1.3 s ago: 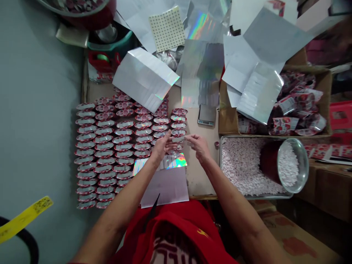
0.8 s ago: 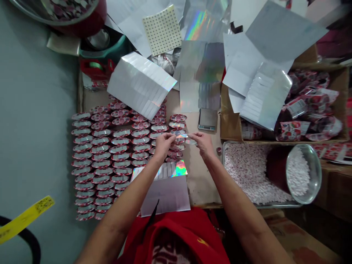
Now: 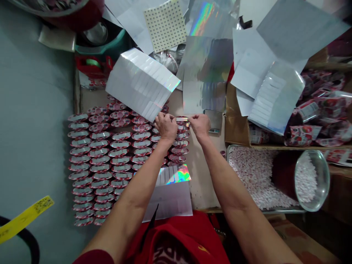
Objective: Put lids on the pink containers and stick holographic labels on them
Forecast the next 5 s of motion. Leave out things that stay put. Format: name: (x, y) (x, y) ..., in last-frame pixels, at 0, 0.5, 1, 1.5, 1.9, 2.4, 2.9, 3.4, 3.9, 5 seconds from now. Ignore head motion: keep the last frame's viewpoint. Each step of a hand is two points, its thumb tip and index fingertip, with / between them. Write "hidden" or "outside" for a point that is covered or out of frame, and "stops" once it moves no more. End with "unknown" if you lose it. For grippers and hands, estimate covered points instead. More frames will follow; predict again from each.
empty white label backing sheet: (142, 84) (142, 84) (145, 82) outside (147, 11) (148, 16) stops
small holographic label: hidden hidden (199, 137) (209, 132) (191, 116) (168, 130) (160, 142) (160, 123) stops
left hand: (174, 119)/(174, 120) (173, 118)/(171, 115) (162, 100)/(162, 89) (165, 6)/(167, 16) (169, 57)/(161, 43) (166, 124)/(163, 126) (153, 137)/(153, 141) (152, 122)/(150, 123) (152, 121)/(151, 122) (160, 166)/(155, 159)
right hand: (191, 120)/(189, 121) (188, 121)/(192, 123) (197, 124)/(204, 131) (222, 117)/(213, 126) (198, 117)/(199, 109) (173, 132)/(173, 122) (164, 141)/(171, 133) (167, 121)/(167, 110) (167, 121)/(166, 112) (180, 149)/(189, 155)

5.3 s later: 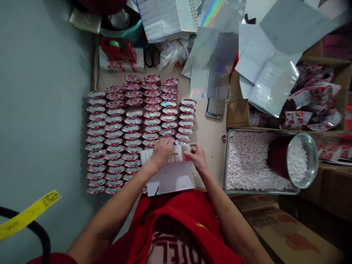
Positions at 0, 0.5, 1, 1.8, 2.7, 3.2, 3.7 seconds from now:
mostly used holographic label sheet: (169, 171) (169, 176) (163, 166) (163, 160) stops
small holographic label: hidden (178, 150) (180, 145) (173, 105) (170, 97) stops
left hand: (175, 153)/(175, 144) (177, 150)/(175, 152) (169, 140)/(170, 141) (168, 104)/(167, 110) (163, 96)/(163, 98) (162, 90)/(159, 91) (170, 94)/(167, 100)
right hand: (184, 151)/(190, 146) (183, 152)/(177, 145) (184, 145)/(185, 147) (179, 98)/(179, 104) (175, 96)/(175, 98) (171, 89)/(179, 92) (169, 88)/(176, 90)

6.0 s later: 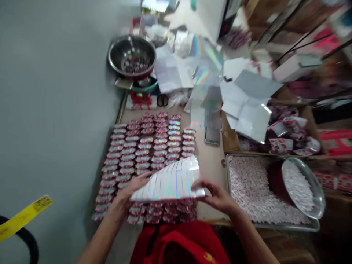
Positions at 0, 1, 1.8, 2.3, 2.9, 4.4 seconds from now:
mostly used holographic label sheet: (169, 183) hidden (169, 60) (169, 60) (169, 60) hidden
full holographic label sheet: (206, 108) (206, 108) (205, 92) (185, 167) (182, 182) (185, 191)
right hand: (197, 199)/(194, 190) (209, 156)/(206, 157) (218, 148)/(212, 152) (199, 144)/(198, 142) (195, 161)/(194, 151) (200, 170)/(197, 171)

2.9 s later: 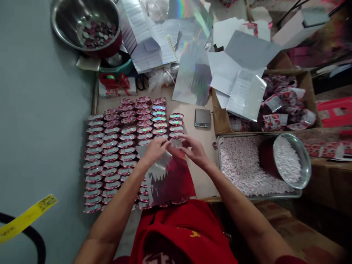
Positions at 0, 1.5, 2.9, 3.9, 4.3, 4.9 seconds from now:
full holographic label sheet: (167, 173) (172, 181) (172, 184) (170, 184) (169, 182) (175, 179)
left hand: (171, 143)/(168, 149) (175, 159)/(176, 160) (156, 157)/(155, 153) (147, 158)/(147, 157) (147, 155)/(147, 157) (151, 149)/(151, 152)
right hand: (180, 149)/(178, 139) (187, 157)/(185, 159) (168, 155)/(166, 158) (153, 157)/(152, 160) (151, 155)/(151, 157) (159, 151)/(157, 148)

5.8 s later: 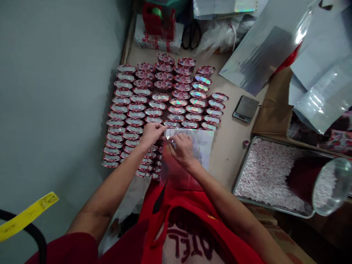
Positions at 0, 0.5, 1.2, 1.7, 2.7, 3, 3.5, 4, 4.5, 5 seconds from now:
small holographic label: (171, 139) (197, 113) (204, 90) (208, 78) (205, 71) stops
small holographic label: hidden hidden hidden (213, 93) (212, 78) (211, 74) (195, 71) (185, 66) stops
left hand: (169, 127)/(165, 132) (182, 112)/(180, 111) (199, 78)/(199, 95) (202, 76)/(200, 81) (196, 70)/(191, 63) (208, 62)/(205, 75) (192, 69)/(189, 74) (179, 62)/(177, 63) (178, 57)/(168, 51) (174, 130)/(175, 124)
right hand: (170, 144)/(169, 144) (211, 108)/(212, 115) (217, 84)/(217, 94) (215, 72)/(216, 81) (212, 70)/(219, 65) (215, 59)/(222, 62) (199, 64)/(206, 62) (195, 62)/(198, 54) (194, 51)/(203, 50) (185, 130)/(183, 124)

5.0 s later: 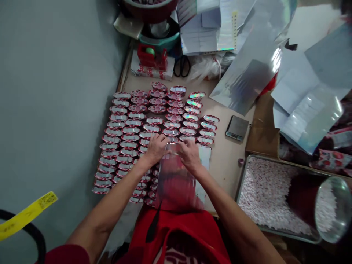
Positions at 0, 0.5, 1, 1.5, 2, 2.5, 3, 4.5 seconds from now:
full holographic label sheet: (181, 176) (186, 180) stops
small holographic label: hidden hidden hidden (169, 158) (168, 151) (171, 133) (172, 97) (175, 103)
left hand: (169, 151)/(170, 144) (169, 151)/(169, 152) (167, 154)/(166, 156) (165, 155)/(164, 156) (167, 145)/(166, 145) (169, 132)/(168, 135) (166, 96)/(166, 98) (172, 93)/(172, 105)
right hand: (180, 151)/(177, 145) (182, 150)/(177, 149) (173, 163)/(168, 152) (173, 166)/(167, 160) (175, 154)/(179, 157) (175, 131)/(179, 135) (179, 96)/(180, 99) (178, 94)/(184, 95)

